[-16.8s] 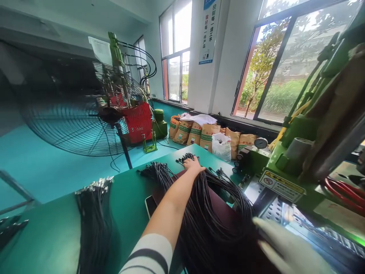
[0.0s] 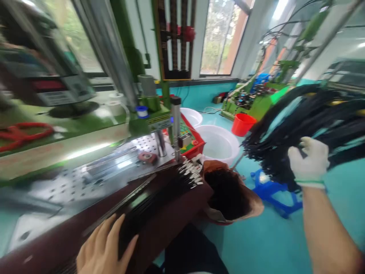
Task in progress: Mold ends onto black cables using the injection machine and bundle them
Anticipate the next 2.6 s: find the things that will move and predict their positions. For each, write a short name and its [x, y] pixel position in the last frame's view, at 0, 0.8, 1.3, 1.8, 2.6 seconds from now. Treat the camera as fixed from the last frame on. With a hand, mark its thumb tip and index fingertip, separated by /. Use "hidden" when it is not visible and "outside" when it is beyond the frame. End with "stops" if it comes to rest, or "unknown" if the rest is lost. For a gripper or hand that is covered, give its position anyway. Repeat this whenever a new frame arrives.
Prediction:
few black cables with metal tips: hidden hidden [112, 224] outside outside
left hand: [130, 235]/[118, 214] [108, 233]/[107, 232] [90, 256]/[86, 264] outside/[151, 270] [147, 234]/[158, 240]
right hand: [290, 149]/[301, 139] [166, 218]/[155, 220] [142, 213]/[135, 205] [121, 272]/outside [116, 246]/[108, 240]

